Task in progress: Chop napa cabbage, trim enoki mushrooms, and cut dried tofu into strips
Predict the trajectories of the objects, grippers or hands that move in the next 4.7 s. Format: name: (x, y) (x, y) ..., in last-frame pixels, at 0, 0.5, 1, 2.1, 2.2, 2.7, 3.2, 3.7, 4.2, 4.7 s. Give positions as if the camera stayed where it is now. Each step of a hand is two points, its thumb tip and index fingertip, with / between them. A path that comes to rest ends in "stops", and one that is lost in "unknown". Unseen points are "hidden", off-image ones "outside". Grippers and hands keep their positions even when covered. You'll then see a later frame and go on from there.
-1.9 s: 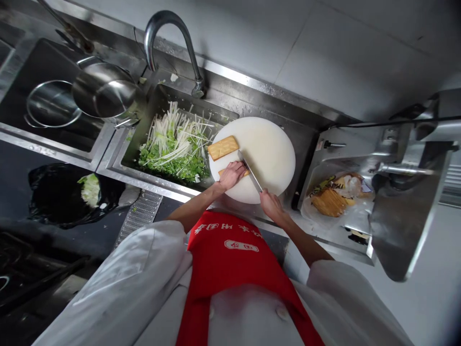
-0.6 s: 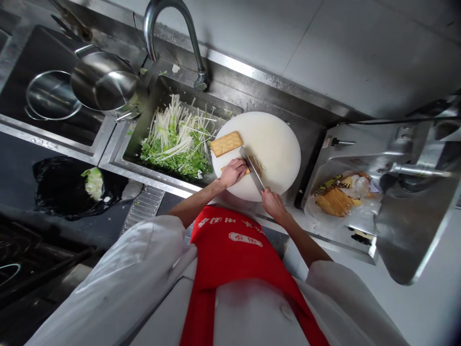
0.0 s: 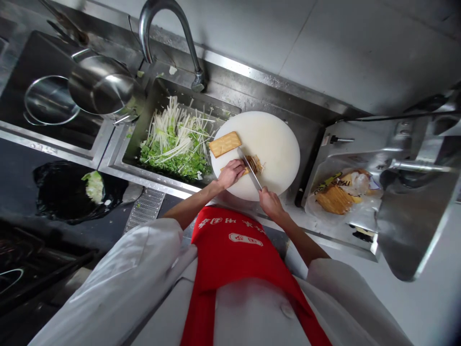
left hand: (246, 170)/(248, 170) (246, 170)/(246, 170) (245, 169)/(245, 171) (243, 170)/(244, 172) (243, 170)/(243, 172) stops
right hand: (261, 191)/(263, 192) (264, 197)/(266, 199) (265, 199)/(267, 202) (264, 198)/(266, 201) (262, 198)/(264, 201) (263, 199)/(266, 202) (260, 194)/(262, 196) (256, 190)/(257, 192) (252, 192)/(254, 193) (254, 197)/(256, 198)

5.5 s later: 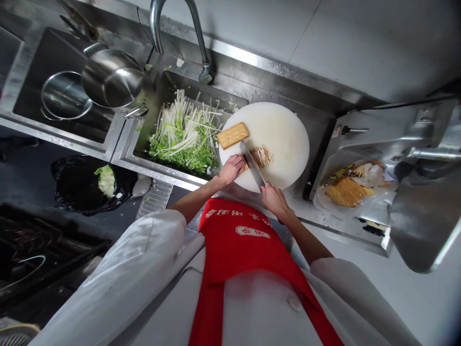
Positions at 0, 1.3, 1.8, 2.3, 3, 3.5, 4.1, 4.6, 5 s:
steel cleaver: (254, 166) (252, 171) (250, 167) (247, 168) (244, 168) (247, 168) (243, 167) stops
left hand: (245, 165)/(245, 168) (244, 166)/(244, 169) (242, 167)/(243, 169) (241, 167)/(243, 169) (238, 170)/(237, 166) stops
right hand: (262, 189)/(264, 191) (265, 196)/(266, 198) (261, 191)/(263, 193) (255, 187)/(257, 189) (253, 188)/(254, 190) (258, 190)/(259, 192) (254, 188)/(255, 189) stops

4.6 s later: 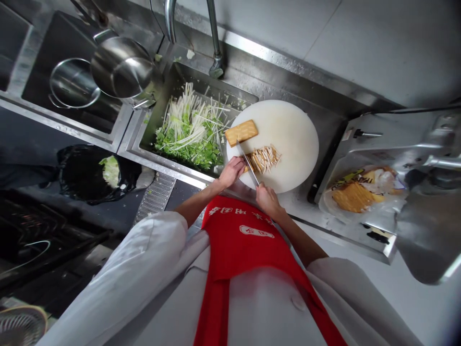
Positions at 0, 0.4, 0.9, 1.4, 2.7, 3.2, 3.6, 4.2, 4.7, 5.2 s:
left hand: (246, 166)/(248, 167) (244, 168)/(246, 168) (245, 167)/(246, 168) (244, 167)/(245, 167) (245, 165)/(240, 157) (242, 170)/(234, 164) (241, 166)/(236, 158) (237, 169)/(238, 169) (241, 168)/(242, 168) (238, 169)/(239, 170)
right hand: (259, 189)/(259, 189) (259, 187)/(260, 188) (262, 195)/(265, 197) (260, 190)/(262, 192) (257, 188)/(259, 189) (261, 187)/(262, 188) (261, 188)/(263, 189) (266, 195)/(268, 196) stops

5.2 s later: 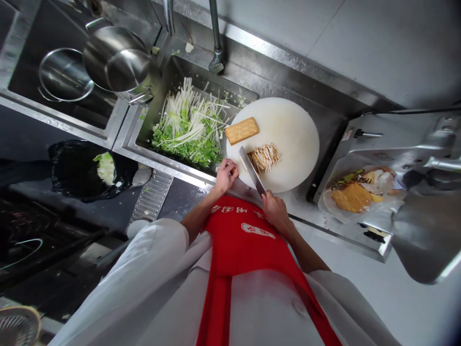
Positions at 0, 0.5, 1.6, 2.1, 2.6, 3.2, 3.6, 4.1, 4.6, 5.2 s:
steel cleaver: (252, 172) (251, 172) (250, 175) (262, 162) (270, 163) (271, 164) (255, 169) (254, 169) (253, 172) (252, 172)
partly sliced dried tofu piece: (238, 167) (241, 166) (239, 167) (238, 163) (240, 162) (236, 161) (213, 172) (230, 172) (240, 168) (242, 169)
left hand: (237, 168)/(238, 169) (239, 169)/(243, 166) (235, 171)/(240, 167) (236, 168)/(241, 166) (238, 162)/(244, 158) (238, 161)/(240, 161) (219, 166)/(218, 164) (235, 168)/(234, 166) (237, 172)/(244, 167) (240, 171)/(245, 169)
right hand: (263, 196)/(265, 198) (262, 197)/(264, 199) (261, 198)/(264, 200) (270, 187)/(272, 190) (275, 189)/(277, 193) (275, 189)/(277, 193) (267, 194)/(269, 197) stops

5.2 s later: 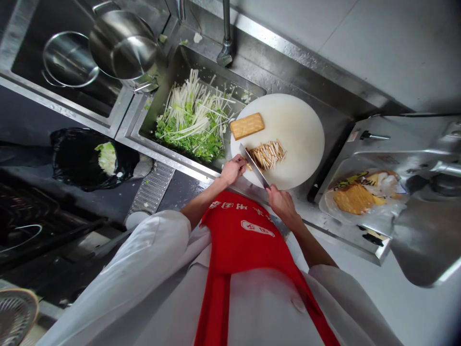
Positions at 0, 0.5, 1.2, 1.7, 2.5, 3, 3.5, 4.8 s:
steel cleaver: (255, 168) (258, 163) (258, 165) (255, 169) (256, 170) (252, 165) (248, 173) (275, 157)
partly sliced dried tofu piece: (246, 165) (246, 165) (246, 163) (246, 165) (246, 165) (243, 164) (210, 158) (254, 166)
right hand: (268, 190)/(270, 192) (269, 185)/(271, 188) (268, 189)/(270, 192) (266, 192)/(269, 195) (267, 193)/(270, 196) (264, 188)/(266, 190) (263, 190)/(265, 193) (284, 184)/(285, 188)

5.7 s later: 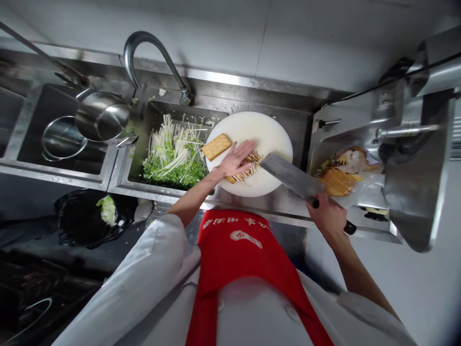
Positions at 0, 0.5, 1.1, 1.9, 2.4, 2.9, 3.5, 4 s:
steel cleaver: (294, 179) (290, 173) (288, 178) (251, 186) (237, 183) (236, 182) (234, 184) (241, 183)
partly sliced dried tofu piece: (230, 178) (227, 177) (231, 178) (222, 176) (223, 177) (222, 176) (221, 177) (226, 175)
left hand: (249, 164)/(252, 151) (227, 181)/(228, 174) (229, 181)/(229, 183) (218, 177)/(219, 176) (231, 182)/(222, 176) (224, 181)/(222, 175) (222, 182)/(222, 178) (228, 182)/(230, 177)
right hand: (309, 200)/(315, 197) (299, 200)/(302, 201) (296, 206)/(299, 207) (266, 207)/(267, 208) (252, 201)/(254, 203) stops

